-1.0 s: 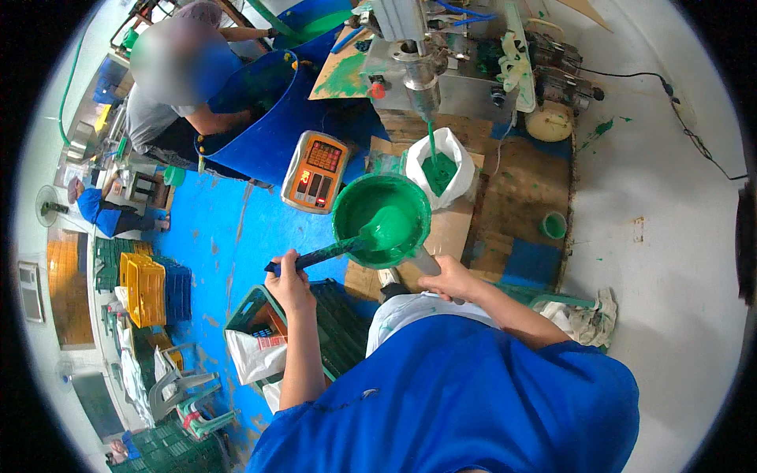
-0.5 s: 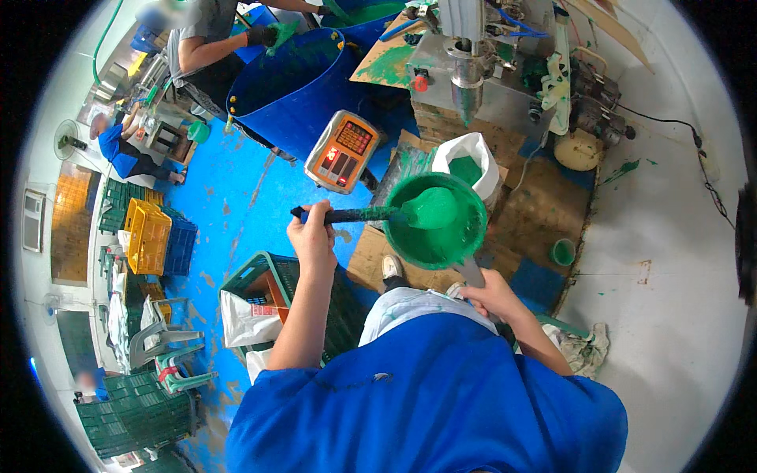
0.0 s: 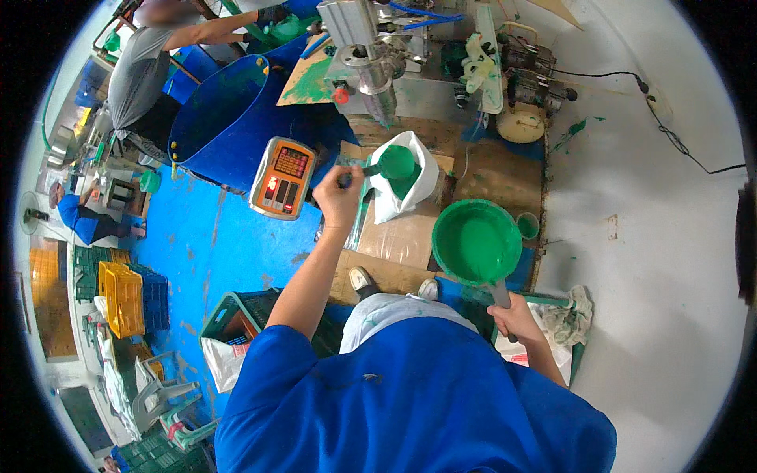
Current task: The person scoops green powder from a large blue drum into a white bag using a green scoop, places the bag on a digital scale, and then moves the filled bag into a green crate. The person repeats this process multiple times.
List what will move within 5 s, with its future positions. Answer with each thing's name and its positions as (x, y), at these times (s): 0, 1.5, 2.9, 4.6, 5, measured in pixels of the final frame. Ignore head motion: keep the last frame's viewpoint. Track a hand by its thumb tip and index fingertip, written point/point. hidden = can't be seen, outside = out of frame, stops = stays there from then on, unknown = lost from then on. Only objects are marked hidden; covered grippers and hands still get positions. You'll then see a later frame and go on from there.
green scoop pot with grey handle: (477, 244) (305, 66) stops
green-coated ladle with dark handle: (376, 169) (294, 56) stops
white plastic bag: (403, 175) (403, 175) (218, 307) (233, 349) hidden
white plastic bag: hidden hidden hidden (524, 362) (515, 346)
left hand: (356, 168)/(351, 174) (274, 212)/(277, 218) (213, 334)/(211, 319) (221, 342)/(216, 348) (314, 255)/(312, 249)
right hand: (491, 309)/(497, 309) (300, 111)/(315, 107) (209, 266)/(215, 260) (517, 339)/(518, 344) (534, 351)/(529, 353)

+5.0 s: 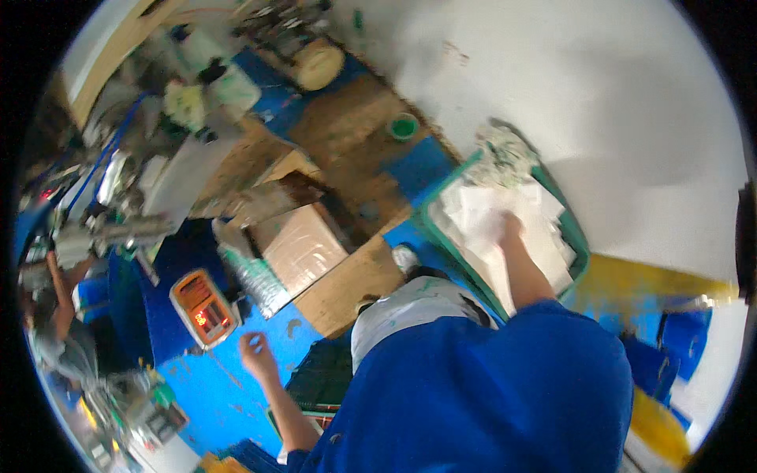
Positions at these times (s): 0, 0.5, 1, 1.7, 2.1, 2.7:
white plastic bag: (487, 225) (336, 244) (262, 217) (260, 219) (257, 225) (266, 220)
left hand: (262, 339)/(257, 337) (283, 267)/(298, 260) (230, 229)/(237, 237) (277, 223)/(273, 211) (301, 270)/(288, 271) (300, 241)/(296, 243)
right hand: (506, 212)/(505, 218) (297, 255)/(303, 264) (268, 177)/(282, 182) (257, 178)/(263, 187) (257, 174)/(261, 188) (259, 170)/(264, 185)

